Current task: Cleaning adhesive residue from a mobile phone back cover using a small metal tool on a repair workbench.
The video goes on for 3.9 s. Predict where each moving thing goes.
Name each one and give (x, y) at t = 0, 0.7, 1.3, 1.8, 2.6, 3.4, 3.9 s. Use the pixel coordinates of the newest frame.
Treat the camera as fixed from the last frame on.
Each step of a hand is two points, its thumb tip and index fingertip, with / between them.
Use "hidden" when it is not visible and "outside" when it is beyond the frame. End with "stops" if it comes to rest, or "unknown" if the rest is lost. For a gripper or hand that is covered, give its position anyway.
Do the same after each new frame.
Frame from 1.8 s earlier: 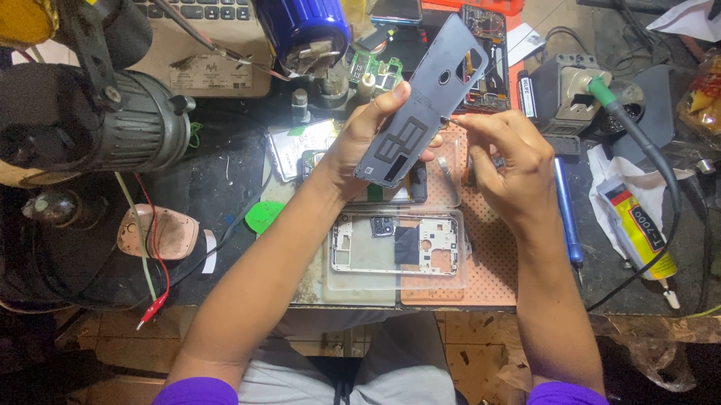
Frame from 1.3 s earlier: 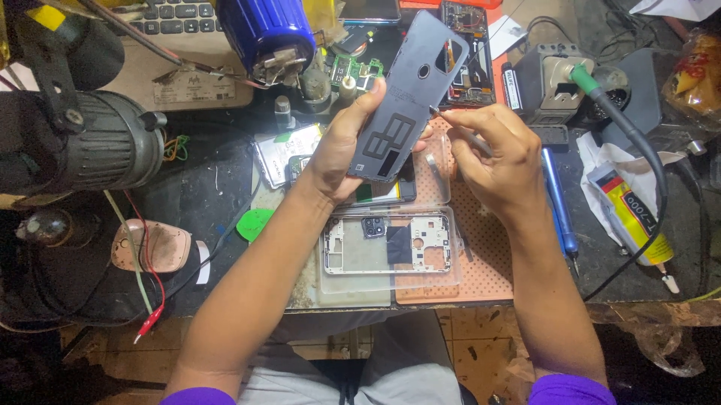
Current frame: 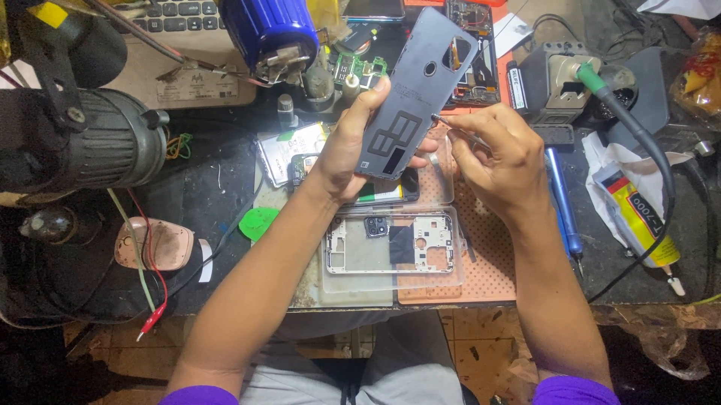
left hand: (384, 81)/(434, 105) (385, 86)/(421, 111) stops
right hand: (463, 134)/(447, 117) (454, 132)/(445, 120) (457, 126)/(441, 115) (456, 125)/(444, 120) (456, 124)/(453, 113) (449, 123)/(447, 119) (446, 132)/(436, 128)

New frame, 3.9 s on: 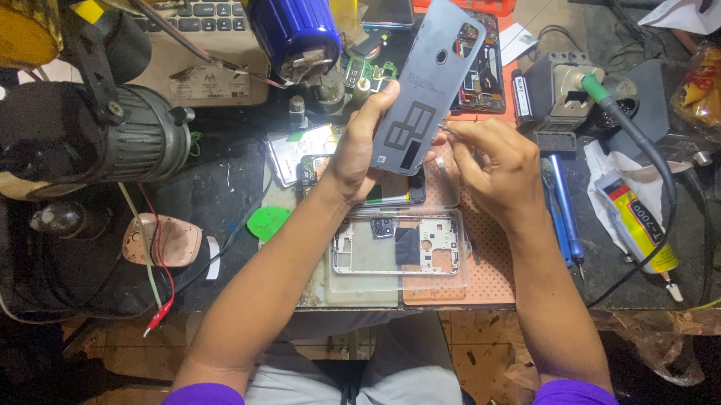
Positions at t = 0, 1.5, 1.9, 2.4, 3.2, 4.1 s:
gray-blue phone back cover: (427, 88) (411, 87) (432, 104) (430, 137) (417, 128) (417, 128)
silver metal tweezers: (462, 137) (509, 115) (504, 116) (498, 112) (459, 114) (454, 117)
flat metal blade tool: (456, 202) (456, 202) (456, 202) (456, 202) (456, 202) (506, 196)
left hand: (401, 79)/(434, 113) (396, 77)/(429, 114) (426, 117)/(421, 123) (421, 148)/(417, 125) (439, 133)/(451, 121) (436, 129)/(445, 138)
right hand: (454, 136)/(444, 132) (512, 114)/(510, 111) (506, 116)/(505, 113) (507, 113)/(505, 107) (496, 167)/(509, 146) (522, 218)/(515, 191)

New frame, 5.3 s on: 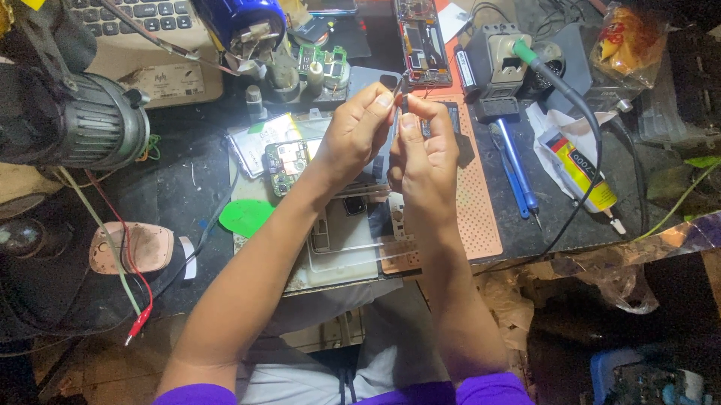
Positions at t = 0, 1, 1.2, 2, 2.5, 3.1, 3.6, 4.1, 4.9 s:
silver metal tweezers: (395, 92) (391, 82) (392, 80) (397, 83) (400, 89) (426, 119) (434, 151) (406, 125) (387, 103)
flat metal blade tool: (397, 124) (390, 102) (391, 98) (400, 100) (459, 152) (441, 154) stops
left hand: (386, 95)/(395, 125) (381, 88)/(379, 114) (382, 90)/(378, 115) (383, 91)/(395, 117) (385, 98)/(397, 119) (403, 129)/(407, 122) (417, 161)/(416, 147) (399, 134)/(401, 117) (399, 114)/(401, 127)
right hand: (406, 120)/(401, 96) (394, 102)/(391, 87) (396, 103)/(396, 89) (409, 104)/(403, 83) (459, 141)/(457, 130) unknown

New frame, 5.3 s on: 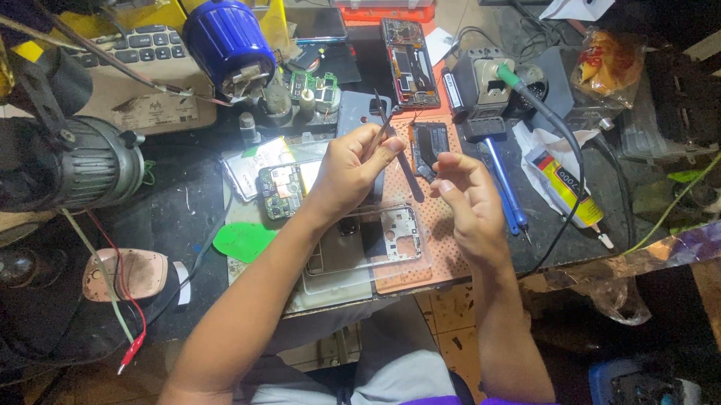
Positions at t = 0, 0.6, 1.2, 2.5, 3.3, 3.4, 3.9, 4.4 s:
silver metal tweezers: (382, 129) (382, 129) (390, 128) (396, 123) (404, 136) (405, 133) (409, 142) (362, 120)
black tweezers: (402, 158) (400, 158) (421, 132) (428, 121) (434, 132) (454, 123) (446, 121) (456, 158)
left hand: (394, 143)/(393, 155) (394, 141)/(393, 154) (381, 128)/(395, 142) (390, 130)/(386, 157) (397, 141)/(393, 167) (399, 143)/(393, 171) (399, 146)/(393, 175) (356, 115)/(379, 127)
right hand: (444, 185)/(444, 158) (433, 172)/(426, 157) (438, 147)/(439, 136) (447, 136)/(451, 131) (451, 140)/(455, 138) (476, 122)/(473, 126) (418, 142)/(404, 119) (445, 160)/(449, 153)

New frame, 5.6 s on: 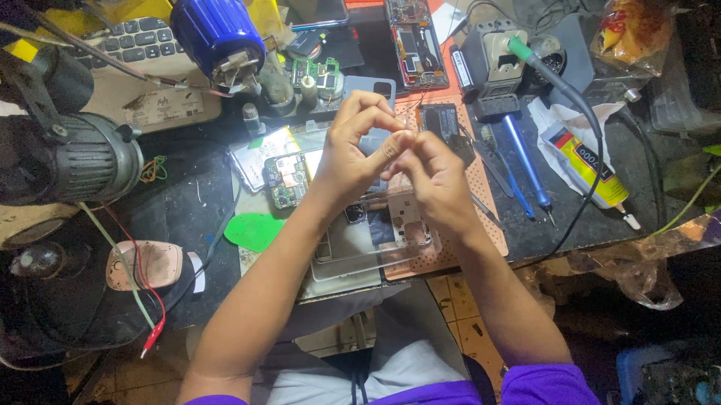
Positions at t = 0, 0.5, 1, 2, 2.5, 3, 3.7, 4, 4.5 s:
gray-blue phone back cover: (367, 126) (366, 130) (363, 92) (363, 80) (354, 79) stops
silver metal tweezers: (403, 139) (488, 194) (463, 87) (453, 92) (462, 100) (475, 90) (476, 85) (470, 87) (460, 98)
left hand: (410, 132)/(400, 126) (380, 143)/(342, 105) (369, 102)/(367, 83) (330, 78)/(383, 82) (326, 77)/(380, 79) (326, 77)/(381, 78) (323, 75)/(380, 77) stops
right hand: (408, 148)/(396, 143) (476, 195)/(483, 189) (474, 116)/(461, 91) (436, 111)/(428, 121) (446, 123)/(436, 123) (445, 113)/(441, 112) (447, 106)/(442, 112) (442, 117)/(443, 106) (444, 115)/(431, 91)

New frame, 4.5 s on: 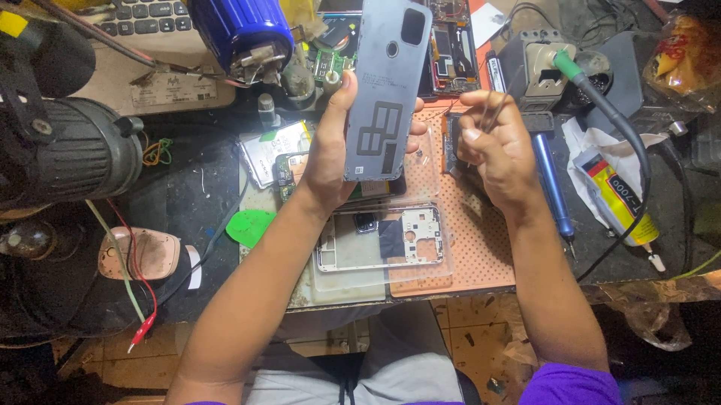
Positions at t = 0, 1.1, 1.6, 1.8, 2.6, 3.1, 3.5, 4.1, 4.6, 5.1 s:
gray-blue phone back cover: (388, 89) (401, 95) (388, 90) (391, 88) (396, 94) (396, 95) (395, 96) (399, 95) (398, 93) (394, 89)
silver metal tweezers: (492, 114) (439, 131) (437, 126) (431, 120) (433, 128) (430, 127) (435, 136) (430, 134) (431, 134) (439, 140)
left hand: (346, 74)/(412, 88) (374, 88)/(420, 122) (358, 80)/(406, 102) (358, 80)/(407, 101) (369, 87)/(412, 107) (378, 87)/(413, 120) (378, 88)/(410, 122) (380, 86)/(412, 122) (382, 79)/(413, 119) (368, 80)/(410, 121)
right hand: (472, 131)/(462, 102) (453, 135)/(439, 125) (452, 136)/(440, 117) (459, 139)/(439, 114) (454, 144)/(434, 124) (444, 138)/(429, 126) (437, 144)/(428, 133) (440, 140)/(427, 131) (440, 144)/(428, 132) (439, 146)/(429, 136)

